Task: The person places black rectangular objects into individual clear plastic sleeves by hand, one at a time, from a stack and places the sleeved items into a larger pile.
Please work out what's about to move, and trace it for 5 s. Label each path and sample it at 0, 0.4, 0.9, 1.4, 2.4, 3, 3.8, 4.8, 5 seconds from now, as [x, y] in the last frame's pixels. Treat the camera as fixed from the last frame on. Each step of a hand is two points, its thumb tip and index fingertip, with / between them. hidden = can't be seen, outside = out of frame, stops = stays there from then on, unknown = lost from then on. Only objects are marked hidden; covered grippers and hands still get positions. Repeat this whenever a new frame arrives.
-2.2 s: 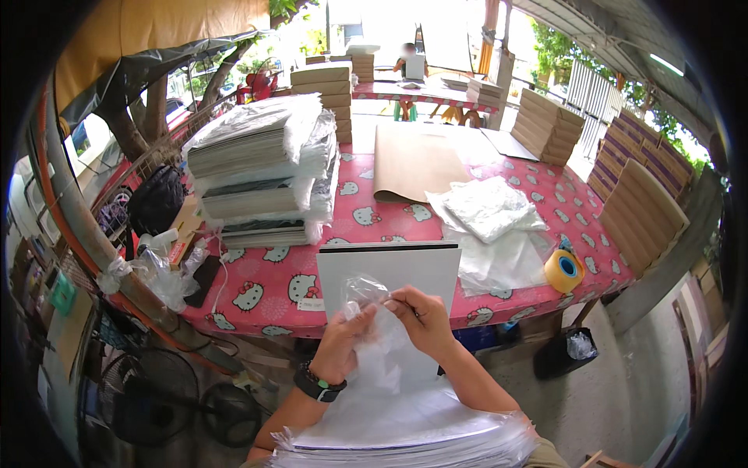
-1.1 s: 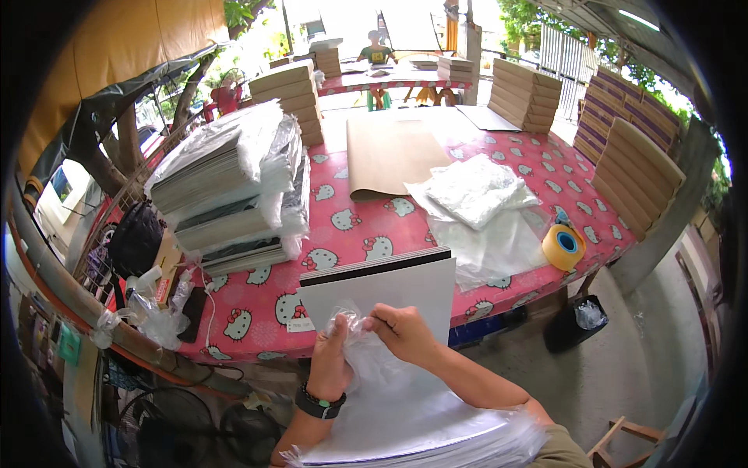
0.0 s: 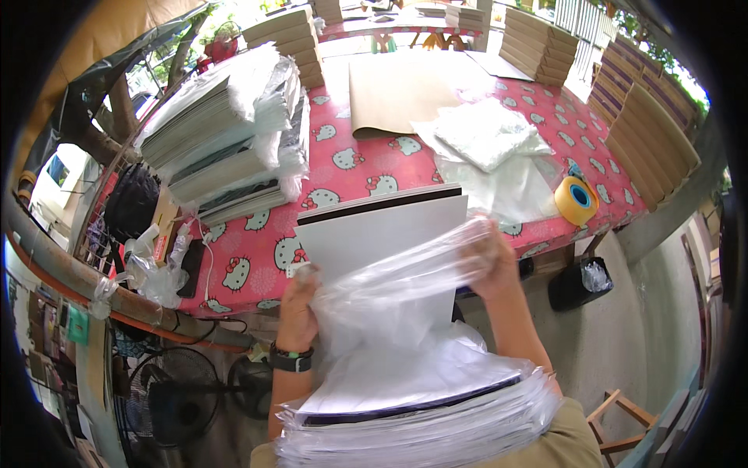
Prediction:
clear plastic sleeve: [392, 292] [365, 311] [356, 322] [392, 331] [387, 290] [409, 352] [411, 374] stops
white-faced board with black back: [386, 263] [386, 263] [386, 263] [386, 263] [386, 301] [409, 352] [407, 379] stops
clear plastic sleeve: hidden hidden hidden hidden hidden hidden [322, 305] [384, 289] [383, 288]
left hand: [302, 277]/[309, 272] [285, 312]/[268, 274] [332, 304]/[333, 289] [341, 308]/[338, 292] [287, 273]/[296, 268] [347, 342]/[340, 339] [331, 260]/[359, 239] [383, 248]/[391, 244] [377, 249]/[390, 243]
right hand: [502, 227]/[491, 228] [421, 283]/[408, 280] [470, 331]/[452, 330] [483, 309]/[460, 312] [479, 249]/[469, 240] [454, 307]/[458, 303] [592, 298]/[575, 267] [404, 241]/[407, 255] [400, 245]/[405, 258]

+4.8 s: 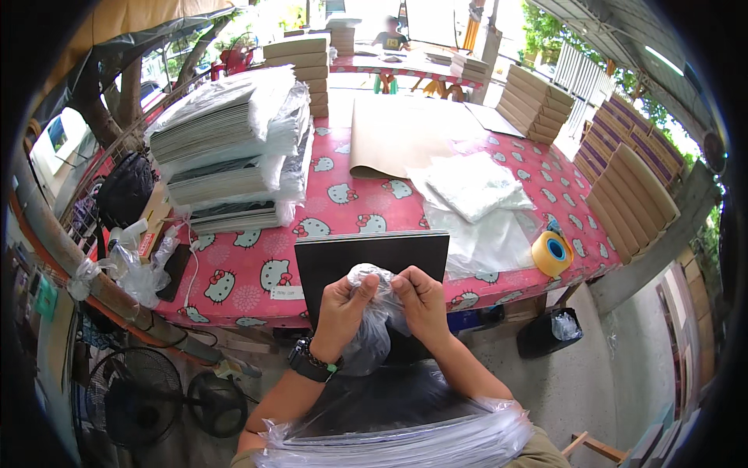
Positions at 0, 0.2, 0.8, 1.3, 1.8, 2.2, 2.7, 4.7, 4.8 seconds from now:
clear plastic sleeve: [372, 318] [371, 317] [371, 322] [364, 317] [385, 319] [406, 338] [369, 296] [375, 393] [376, 392]
black-faced board with white back: [374, 295] [374, 295] [374, 295] [374, 295] [374, 295] [374, 295] [370, 311] [375, 393] [376, 392]
left hand: [376, 281]/[382, 278] [371, 281]/[382, 277] [368, 282]/[377, 289] [337, 273]/[353, 281] [370, 329]/[373, 298] [268, 338]/[305, 345] [295, 282]/[292, 255] [324, 377]/[334, 380] [324, 375]/[333, 378]
right hand: [395, 277]/[395, 290] [391, 280]/[393, 292] [397, 286]/[401, 292] [417, 284]/[408, 290] [382, 306]/[381, 303] [501, 256]/[478, 254] [461, 267]/[457, 246] [494, 224]/[493, 226] [499, 220]/[497, 222]

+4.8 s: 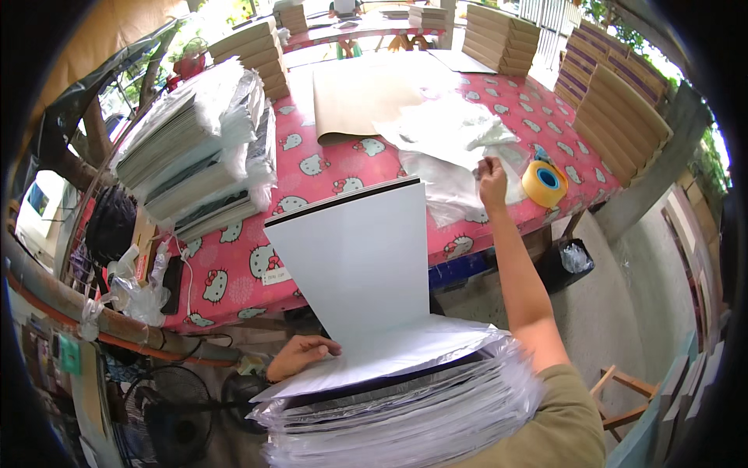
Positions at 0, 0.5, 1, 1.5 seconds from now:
clear plastic sleeve: [386, 357] [366, 370] stops
black-faced board with white back: [386, 357] [366, 370] stops
clear plastic sleeve: [444, 146] [384, 262] [328, 285] [342, 288]
left hand: [328, 350]/[339, 350] [364, 263]/[333, 200] [304, 250]/[302, 248] [301, 259]/[311, 253]
right hand: [478, 157]/[478, 159] [346, 218]/[333, 221] [327, 244]/[322, 230] [346, 257]/[350, 258]

